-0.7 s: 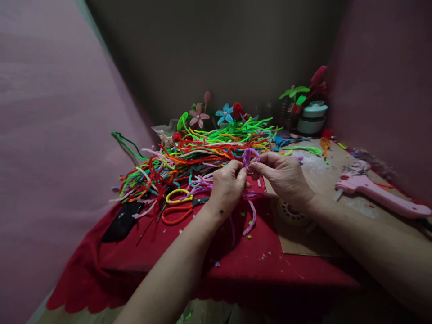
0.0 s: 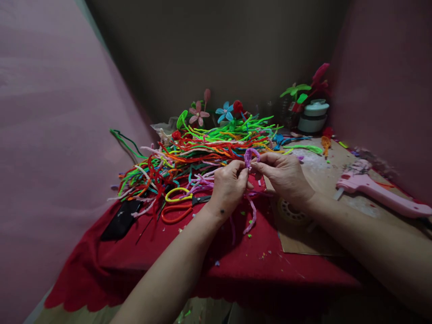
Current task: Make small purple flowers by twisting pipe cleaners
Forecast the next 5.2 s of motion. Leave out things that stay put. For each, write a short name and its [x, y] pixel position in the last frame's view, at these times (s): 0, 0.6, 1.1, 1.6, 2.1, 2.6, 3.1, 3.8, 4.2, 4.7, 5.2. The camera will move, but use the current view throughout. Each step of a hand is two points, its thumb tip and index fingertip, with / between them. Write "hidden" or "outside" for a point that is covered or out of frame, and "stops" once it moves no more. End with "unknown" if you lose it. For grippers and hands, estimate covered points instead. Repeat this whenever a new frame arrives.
right hand: [252, 163]/[251, 166] [252, 170]/[250, 175] [255, 167]/[252, 171] [256, 169]/[252, 172] [253, 168]/[251, 173] [249, 169]/[247, 172] [248, 169]/[250, 170] [248, 174]/[251, 172] [250, 170]/[254, 166] [253, 168]/[251, 168] [255, 166]/[251, 167]

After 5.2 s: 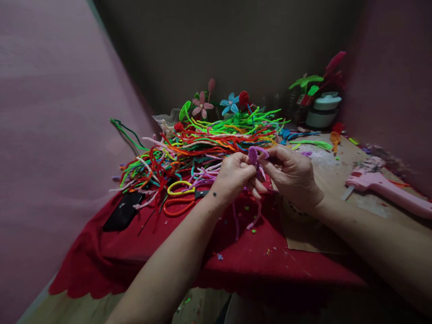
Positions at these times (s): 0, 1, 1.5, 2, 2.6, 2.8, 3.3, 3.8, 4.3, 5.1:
purple pipe cleaner piece: [257, 156] [256, 152] [257, 151] [259, 155] [255, 153] [255, 155] [249, 161] [250, 160] [250, 160] [253, 165]
left hand: [260, 172]/[256, 166] [260, 162]/[254, 159] [259, 161]/[259, 159] [265, 162]/[259, 162] [260, 164]/[258, 162] [254, 167]/[256, 167] [247, 176]/[251, 181] [252, 162]/[254, 158] [255, 161]/[253, 167] [255, 166]/[249, 175]
right hand: [262, 160]/[258, 161] [258, 160]/[260, 169] [256, 159]/[258, 166] [258, 157]/[259, 159] [257, 160]/[257, 156] [255, 165]/[256, 160] [253, 169]/[252, 166] [251, 165]/[254, 172] [257, 167]/[254, 174] [259, 171]/[255, 174]

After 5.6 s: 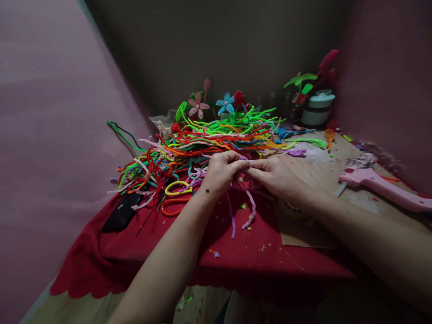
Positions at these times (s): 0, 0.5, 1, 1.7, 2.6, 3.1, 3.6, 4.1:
purple pipe cleaner piece: [245, 162] [246, 166] [247, 166] [251, 169] [252, 173] [251, 175] [258, 162] [258, 167]
left hand: [252, 162]/[248, 166] [246, 160]/[243, 164] [245, 163]/[244, 169] [255, 167]/[252, 171] [254, 158]/[251, 169] [252, 166]/[248, 171] [258, 171]/[252, 177] [253, 175]/[253, 180]
right hand: [248, 169]/[246, 180] [246, 171]/[245, 177] [247, 171]/[247, 180] [250, 177]/[256, 188] [251, 181]/[257, 187] [252, 185]/[264, 190] [255, 166]/[256, 171] [252, 169]/[259, 177]

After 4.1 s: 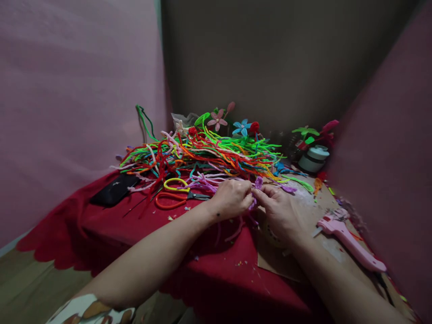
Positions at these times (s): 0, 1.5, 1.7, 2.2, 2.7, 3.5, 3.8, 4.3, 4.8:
purple pipe cleaner piece: [257, 190] [261, 186] [262, 185] [263, 187] [268, 183] [260, 185] [260, 191] [262, 187] [261, 184]
left hand: [250, 196]/[248, 200] [255, 199]/[255, 202] [256, 197]/[255, 202] [256, 195]/[254, 193] [261, 190]/[259, 192] [256, 190]/[259, 190] [254, 195]/[258, 195] [257, 193]/[258, 194] [258, 191]/[256, 192]
right hand: [251, 190]/[255, 199] [259, 186]/[266, 195] [260, 186]/[265, 195] [259, 186]/[265, 191] [267, 182]/[269, 192] [259, 189]/[262, 194] [258, 196]/[261, 196] [258, 197]/[266, 200] [256, 191]/[259, 195]

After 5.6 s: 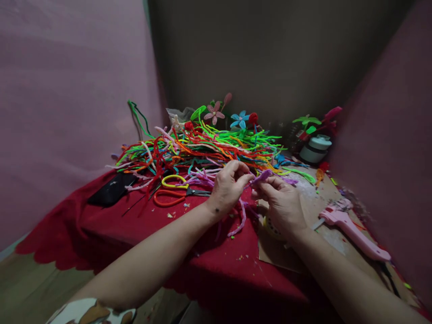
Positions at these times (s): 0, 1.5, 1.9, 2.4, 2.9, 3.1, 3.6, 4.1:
purple pipe cleaner piece: [261, 177] [261, 177] [257, 179] [250, 189] [259, 177] [260, 176] [258, 176] [256, 181]
left hand: [253, 177]/[250, 177] [257, 180]/[259, 179] [257, 182]/[258, 178] [257, 180]/[251, 188] [259, 184]/[255, 192] [258, 185]/[256, 193] [259, 181]/[259, 182] [256, 181]/[256, 186]
right hand: [257, 181]/[259, 183] [253, 185]/[252, 190] [249, 187]/[247, 195] [245, 197]/[250, 206] [256, 183]/[256, 186] [256, 184]/[258, 188] [254, 185]/[254, 188] [248, 191]/[253, 199]

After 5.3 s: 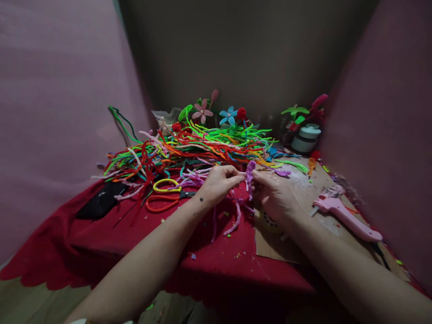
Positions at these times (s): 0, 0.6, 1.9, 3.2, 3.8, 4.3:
purple pipe cleaner piece: [250, 176] [256, 172] [264, 173] [251, 174] [246, 181] [243, 186]
left hand: [247, 178]/[242, 184] [256, 186]/[248, 193] [253, 182]/[250, 176] [250, 177]/[247, 180] [251, 182]/[252, 181] [245, 176]/[245, 180]
right hand: [252, 174]/[252, 180] [250, 176]/[254, 180] [257, 172]/[260, 176] [247, 181]/[252, 191] [245, 193]/[249, 198] [240, 191]/[245, 203]

